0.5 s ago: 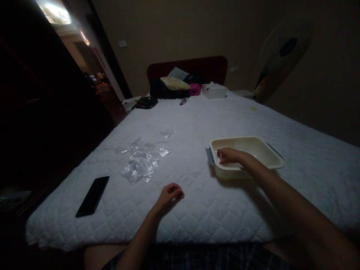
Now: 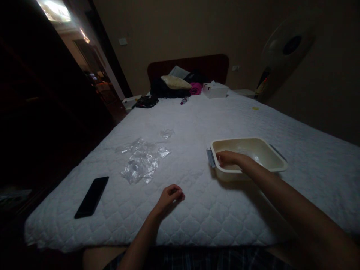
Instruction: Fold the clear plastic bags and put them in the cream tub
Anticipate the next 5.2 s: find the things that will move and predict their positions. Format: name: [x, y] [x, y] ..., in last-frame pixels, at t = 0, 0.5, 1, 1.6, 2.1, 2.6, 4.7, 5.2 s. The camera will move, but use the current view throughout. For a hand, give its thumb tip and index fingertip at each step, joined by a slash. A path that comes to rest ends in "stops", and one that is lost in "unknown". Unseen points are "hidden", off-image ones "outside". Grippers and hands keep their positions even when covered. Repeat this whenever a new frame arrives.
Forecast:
left hand: [182, 191]/[181, 193] [181, 190]/[180, 193] [112, 198]/[110, 192] [101, 194]/[84, 196] unknown
right hand: [222, 165]/[217, 162] [198, 169]/[193, 165] [185, 189]/[183, 183] stops

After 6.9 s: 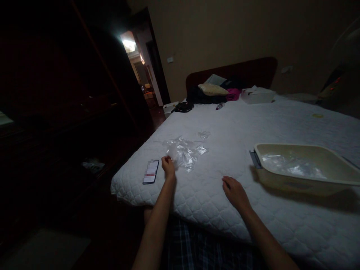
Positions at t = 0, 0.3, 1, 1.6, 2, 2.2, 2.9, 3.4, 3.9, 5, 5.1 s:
clear plastic bag: [173, 155] [184, 161] [215, 180] [228, 178] [222, 187] [221, 185] [215, 191] [215, 198] [217, 200] [220, 200] [223, 200]
right hand: [224, 183]/[221, 179] [224, 183]/[221, 179] [221, 180]/[220, 178] [233, 181]/[235, 177] [225, 178]/[225, 178] [225, 177]/[226, 178] [243, 176]/[239, 179] [223, 180]/[220, 183] [226, 181]/[222, 177] [232, 183]/[232, 182] [237, 182]/[237, 182]

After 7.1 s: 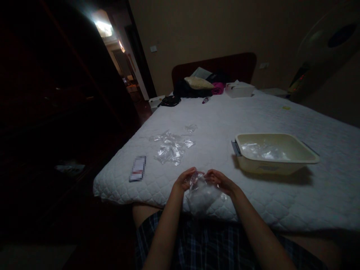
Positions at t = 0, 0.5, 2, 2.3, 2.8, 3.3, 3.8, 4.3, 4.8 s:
clear plastic bag: [204, 194] [207, 192] [210, 187] [203, 182] [203, 181] [204, 180] [203, 181] [206, 177] [208, 174]
left hand: [195, 171]/[194, 173] [190, 165]/[198, 167] [194, 159]/[191, 164] [191, 161]/[189, 166] [193, 163]/[190, 168] [192, 164]/[190, 169] [189, 161]/[189, 168] [190, 175]/[187, 173] [190, 175]/[188, 172]
right hand: [212, 172]/[209, 174] [212, 169]/[212, 170] [219, 152]/[219, 155] [211, 159]/[212, 160] [212, 160]/[217, 163] [216, 157]/[222, 163] [215, 165]/[219, 166] [218, 158]/[219, 160] [194, 188]/[194, 189]

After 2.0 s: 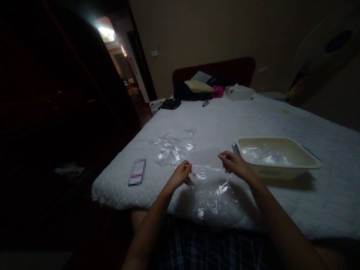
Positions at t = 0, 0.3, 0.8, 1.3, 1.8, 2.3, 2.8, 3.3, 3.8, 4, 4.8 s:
clear plastic bag: [210, 192] [204, 186] [204, 186] [204, 185] [204, 185] [206, 182] [208, 178] [207, 179] [207, 179] [207, 176] [205, 179]
left hand: [194, 164]/[191, 169] [191, 165]/[189, 170] [193, 167]/[190, 172] [193, 168]/[190, 173] [189, 165]/[189, 172] [190, 179]/[187, 178] [190, 179]/[188, 177] [190, 179]/[187, 176] [184, 176]/[184, 175] [185, 181]/[186, 177] [190, 183]/[190, 181]
right hand: [219, 156]/[219, 159] [212, 163]/[213, 164] [212, 164]/[218, 167] [216, 161]/[222, 167] [216, 169]/[219, 170] [219, 162]/[219, 164] [194, 193]/[194, 194] [187, 203]/[187, 199] [187, 195]/[185, 196] [190, 185]/[189, 186] [203, 177]/[202, 175]

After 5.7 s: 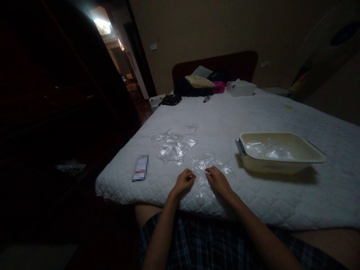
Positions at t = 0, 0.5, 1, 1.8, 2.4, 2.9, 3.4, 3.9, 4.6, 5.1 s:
left hand: [194, 179]/[197, 178] [194, 179]/[195, 178] [194, 179]/[195, 178] [197, 182]/[196, 179] [197, 182]/[196, 178] [197, 183]/[196, 178] [198, 183]/[198, 176] [195, 181]/[198, 180] [203, 192]/[207, 184] [203, 192]/[207, 184]
right hand: [208, 174]/[205, 172] [202, 207]/[201, 208] [203, 203]/[203, 203] [205, 191]/[200, 189] [204, 173]/[200, 169] [204, 172]/[203, 171] [203, 172]/[202, 173] [205, 170]/[203, 170] [222, 202]/[214, 200] [218, 201]/[210, 199]

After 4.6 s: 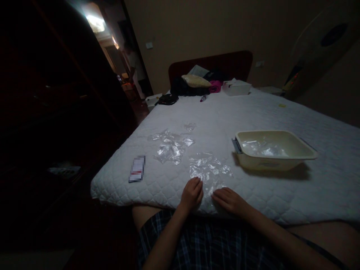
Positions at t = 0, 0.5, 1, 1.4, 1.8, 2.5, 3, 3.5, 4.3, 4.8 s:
clear plastic bag: [210, 174] [209, 171] [209, 167] [208, 166] [208, 166] [208, 166] [208, 166] [208, 166] [208, 168] [210, 171]
right hand: [220, 201]/[212, 199] [215, 199]/[208, 198] [211, 177]/[207, 172] [207, 171]/[204, 165] [205, 171]/[203, 168] [203, 171]/[200, 170] [203, 169]/[201, 168] [205, 167]/[202, 167] [222, 186]/[217, 183] [222, 198]/[216, 197]

